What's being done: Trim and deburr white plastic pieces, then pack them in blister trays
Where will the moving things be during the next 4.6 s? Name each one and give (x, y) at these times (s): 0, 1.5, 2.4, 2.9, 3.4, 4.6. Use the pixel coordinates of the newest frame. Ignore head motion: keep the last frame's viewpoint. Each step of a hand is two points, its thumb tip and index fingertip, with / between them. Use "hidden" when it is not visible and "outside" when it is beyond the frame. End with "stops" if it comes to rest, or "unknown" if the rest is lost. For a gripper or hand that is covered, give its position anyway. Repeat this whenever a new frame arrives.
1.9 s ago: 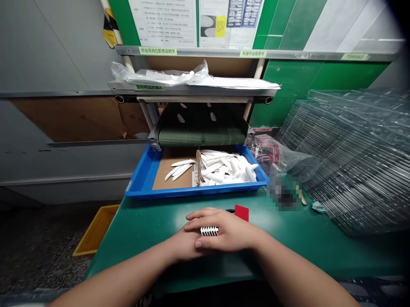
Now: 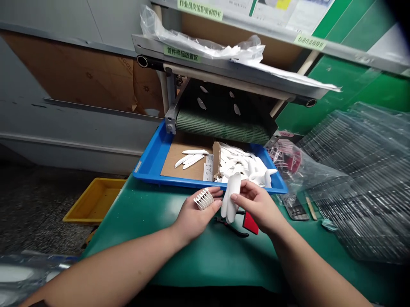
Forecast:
stack of white plastic pieces: (204, 200) (217, 209) (218, 209) (219, 208) (218, 206) (230, 230)
a few white plastic pieces: (231, 196) (228, 198) (231, 205) (228, 203) hidden hidden
left hand: (225, 202)/(221, 190) (230, 215)/(230, 210) (231, 217)/(229, 207) (233, 216)/(231, 213) (230, 217)/(229, 206) (240, 241)/(252, 225)
right hand: (230, 195)/(230, 190) (227, 202)/(229, 200) (231, 202)/(234, 198) (229, 208)/(230, 196) (229, 208)/(226, 194) (226, 241)/(214, 216)

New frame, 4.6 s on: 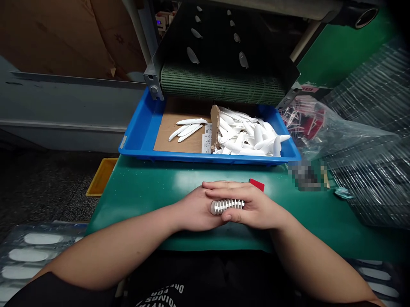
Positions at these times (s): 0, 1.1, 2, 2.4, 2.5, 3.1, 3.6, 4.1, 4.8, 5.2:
stack of white plastic pieces: (227, 206) (226, 207) outside outside outside outside outside outside outside outside
red square sanding pad: (257, 185) (257, 185) (257, 185) (257, 185) (257, 185) (257, 185) (257, 185) (257, 185) (257, 185) (288, 188)
left hand: (238, 216)/(252, 199) (235, 219)/(246, 196) outside outside outside outside outside outside outside outside/(248, 299)
right hand: (221, 219)/(205, 194) (210, 218)/(196, 202) outside/(212, 293) outside/(216, 302) outside/(218, 304) outside/(238, 297) outside outside/(211, 299) (264, 208)/(265, 181) (312, 201)/(278, 190)

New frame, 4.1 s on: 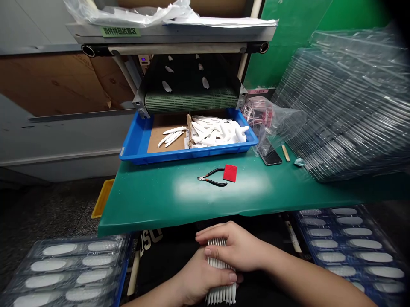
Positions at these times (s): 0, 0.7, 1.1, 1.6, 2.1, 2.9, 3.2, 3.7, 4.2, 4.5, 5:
stack of white plastic pieces: (221, 270) (218, 270) (214, 266) (216, 262) (216, 261) (216, 261) (217, 266) (218, 269) (224, 278) (225, 278) (224, 270)
red square sanding pad: (230, 173) (230, 173) (249, 164) (260, 175) (249, 180) (258, 192) (228, 238) (229, 241) (225, 224) (225, 227) (227, 223)
left hand: (242, 282)/(242, 270) (235, 281)/(233, 255) (227, 272)/(228, 250) (229, 267)/(230, 248) (229, 268)/(230, 248) (231, 271)/(232, 250) (237, 279)/(235, 259) (236, 284)/(236, 266) (239, 303)/(240, 274) (240, 304)/(241, 274) (239, 297)/(240, 269)
right hand: (203, 256)/(193, 242) (232, 181)/(232, 163) (255, 164)/(239, 165) (272, 181)/(253, 164) (249, 172)/(249, 179) (254, 190)/(253, 191) (222, 235)/(210, 230) (216, 242)/(204, 227) (212, 235)/(203, 229) (209, 235)/(200, 231) (211, 226)/(202, 229)

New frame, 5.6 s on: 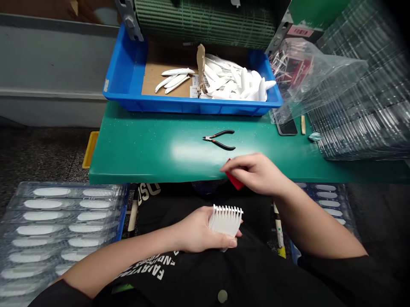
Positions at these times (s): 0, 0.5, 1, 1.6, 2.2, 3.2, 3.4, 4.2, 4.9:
stack of white plastic pieces: (225, 223) (222, 221) (224, 222) (222, 222) (221, 217) (221, 215) (221, 208) (218, 200) (214, 192)
red square sanding pad: (234, 178) (239, 179) (230, 182) (226, 183) (239, 199) (256, 151) stops
left hand: (240, 243)/(239, 222) (238, 239)/(236, 219) (239, 244)/(239, 222) (237, 243)/(237, 223) (237, 239)/(236, 221) (236, 239)/(237, 216) (235, 230)/(235, 207) unknown
right hand: (229, 181)/(219, 185) (234, 182)/(224, 184) (228, 185)/(215, 189) (222, 184)/(208, 187) (232, 184)/(220, 187) (255, 143)/(253, 137) (265, 145)/(270, 138) (194, 194)/(210, 197) (240, 156)/(238, 177)

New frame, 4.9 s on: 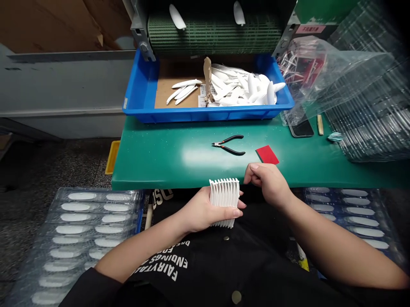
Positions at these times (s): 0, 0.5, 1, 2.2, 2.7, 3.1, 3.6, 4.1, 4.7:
stack of white plastic pieces: (224, 200) (226, 203) (228, 215) (224, 245) (216, 236) (222, 207) (218, 182) (216, 193) (205, 178)
left hand: (246, 216)/(241, 195) (246, 221)/(242, 200) (246, 236)/(244, 221) (229, 283)/(243, 205) (232, 261)/(236, 241) (238, 224)/(240, 205) (240, 188)/(233, 177) (222, 200)/(229, 191) (210, 175)/(215, 172)
right hand: (249, 164)/(247, 184) (247, 168)/(237, 187) (220, 200)/(221, 198) (184, 267)/(195, 269) unknown

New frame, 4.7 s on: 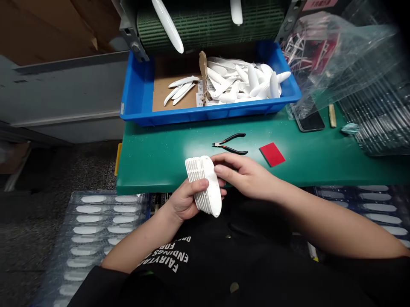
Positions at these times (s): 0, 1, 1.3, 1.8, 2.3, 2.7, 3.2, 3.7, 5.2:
stack of white plastic pieces: (204, 184) (189, 146) (190, 148) (195, 147) (194, 143) (199, 148) stops
black-handled cutting pliers: (230, 144) (228, 140) (233, 133) (234, 134) (230, 133) (234, 141) (229, 142) (228, 144) (231, 138)
left hand: (209, 181)/(215, 176) (193, 134)/(200, 138) (193, 134)/(199, 137) (194, 134)/(204, 135) (197, 130)/(203, 133) (207, 137)/(208, 140) (218, 144)/(213, 145) (219, 145)/(212, 146) (215, 147)/(210, 141)
right hand: (214, 170)/(207, 165) (232, 139)/(226, 142) (238, 131)/(226, 140) (235, 128)/(230, 142) (234, 130)/(225, 137) (234, 145)/(225, 139) (232, 144)/(223, 136) (230, 146)/(222, 139) (230, 138)/(224, 132)

